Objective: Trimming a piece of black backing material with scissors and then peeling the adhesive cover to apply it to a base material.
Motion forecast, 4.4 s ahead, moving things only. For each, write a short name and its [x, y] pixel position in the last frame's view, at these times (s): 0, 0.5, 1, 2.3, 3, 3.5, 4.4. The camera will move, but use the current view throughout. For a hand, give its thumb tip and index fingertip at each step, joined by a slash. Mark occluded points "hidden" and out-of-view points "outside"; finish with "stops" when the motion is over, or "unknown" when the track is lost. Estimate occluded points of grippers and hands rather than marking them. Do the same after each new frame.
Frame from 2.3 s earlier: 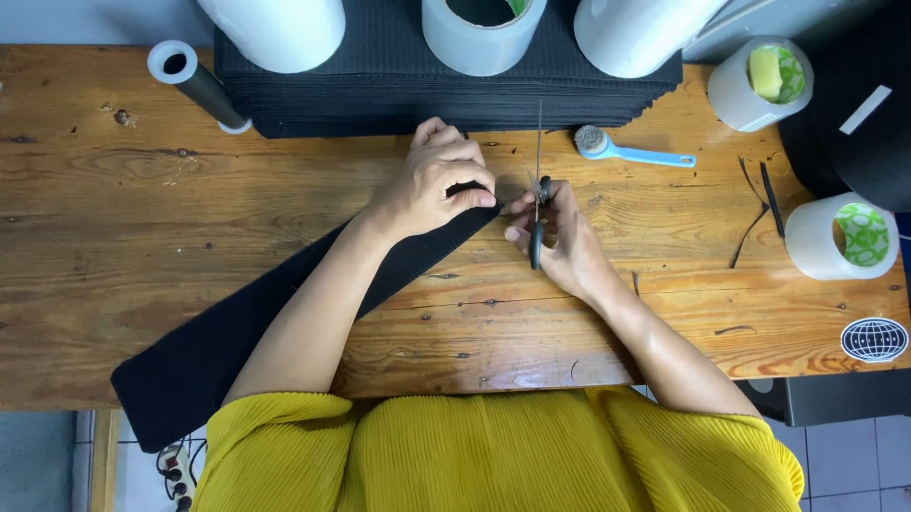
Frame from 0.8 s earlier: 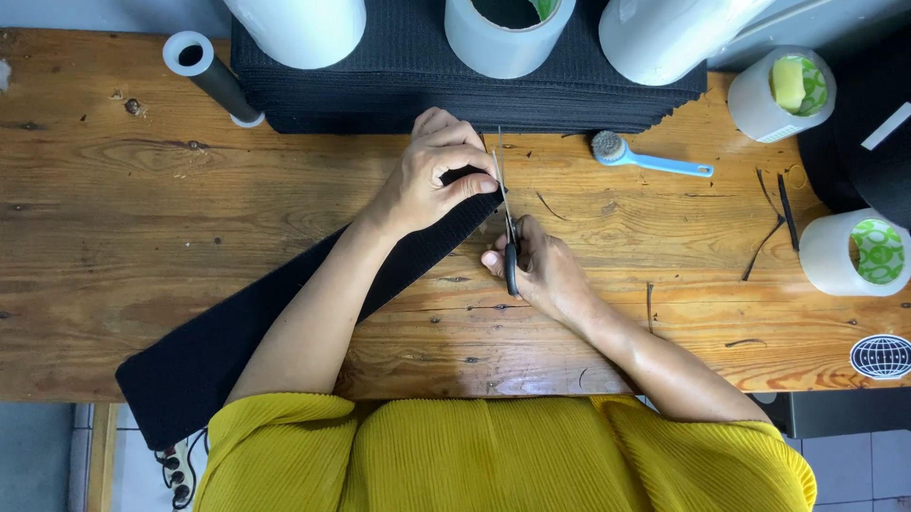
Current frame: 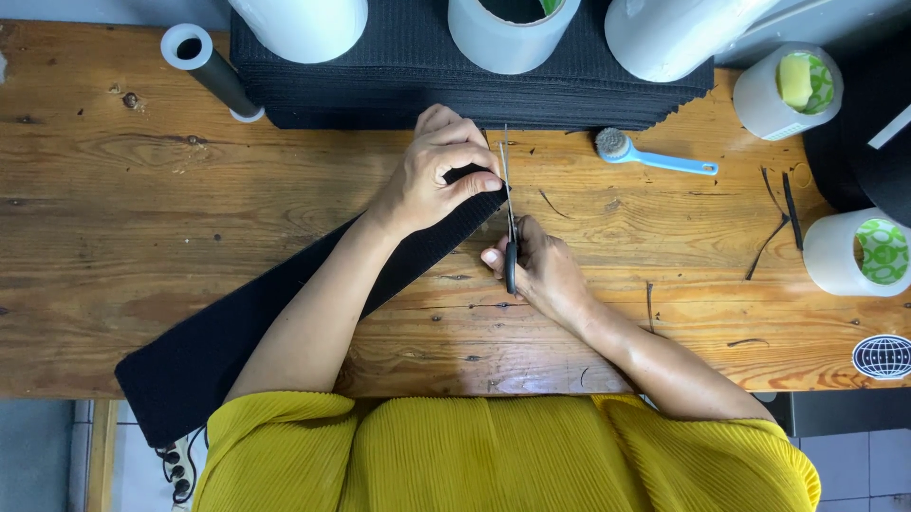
black-handled scissors: [511, 228] [511, 226] [513, 224] [515, 223] [516, 222] [524, 223] [529, 224]
right hand: [495, 252]/[508, 248] [495, 252]/[508, 248] [496, 251]/[508, 240] [493, 255]/[515, 244] [495, 253]/[517, 245] [506, 256]/[541, 250] [515, 260]/[553, 250]

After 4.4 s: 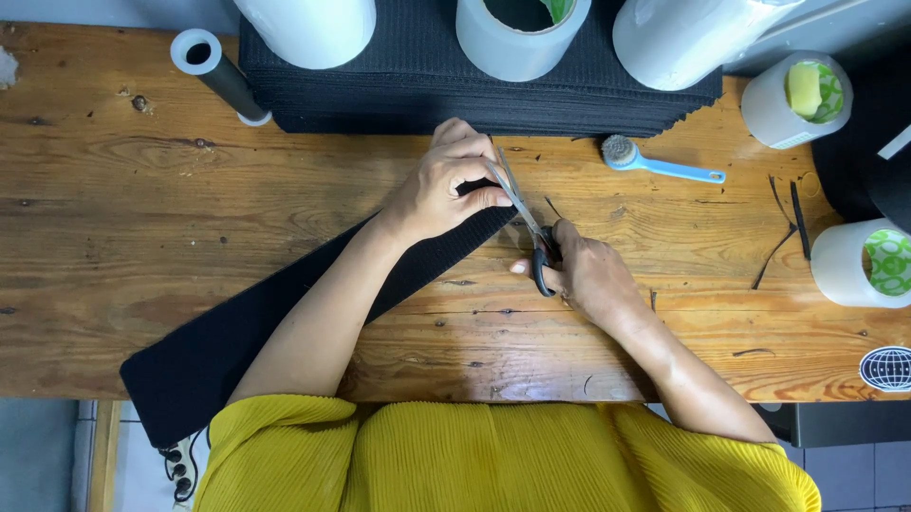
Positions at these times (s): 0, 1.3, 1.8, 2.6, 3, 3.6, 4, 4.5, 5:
black-handled scissors: [534, 230] [611, 193] [620, 199] stops
black base plate with logo cutout: [303, 296] [310, 296] [315, 301] [386, 309] [392, 296] [407, 294] [459, 262] [485, 250] [452, 260]
left hand: [519, 201]/[505, 190] [515, 205]/[509, 200] [535, 221]/[525, 211] [502, 184]/[492, 110] [443, 221]/[419, 176] [435, 233]/[433, 196] [419, 235]/[421, 191] [320, 236]/[322, 202] [465, 296]/[487, 202]
right hand: [519, 266]/[557, 257] [643, 196]/[660, 197] [540, 228]/[537, 216] [529, 222]/[519, 249] [558, 205]/[546, 231] [579, 202]/[570, 202] [625, 168]/[617, 177] [660, 159]/[647, 166] [601, 183]/[596, 196]

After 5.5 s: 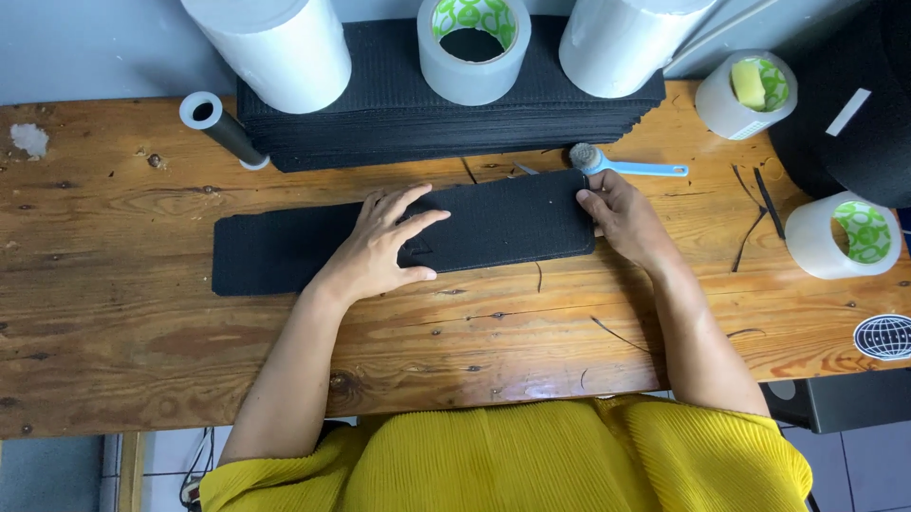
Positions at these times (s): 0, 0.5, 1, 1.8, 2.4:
black-handled scissors: [527, 171] [527, 171] [527, 171] [576, 194] [586, 193]
black base plate with logo cutout: [410, 239] [412, 283] [417, 296] [417, 296] [385, 295]
flexible black ribbed backing strip: hidden [443, 199] [446, 201] [381, 256] [270, 219]
left hand: [436, 278]/[445, 218] [439, 275]/[456, 243] [377, 190]/[370, 179] [317, 219]/[313, 231] [148, 216]/[186, 208]
right hand: [583, 196]/[582, 196] [630, 159]/[627, 162] [644, 176]/[643, 171] [584, 218]/[587, 177] [501, 298]/[491, 251]

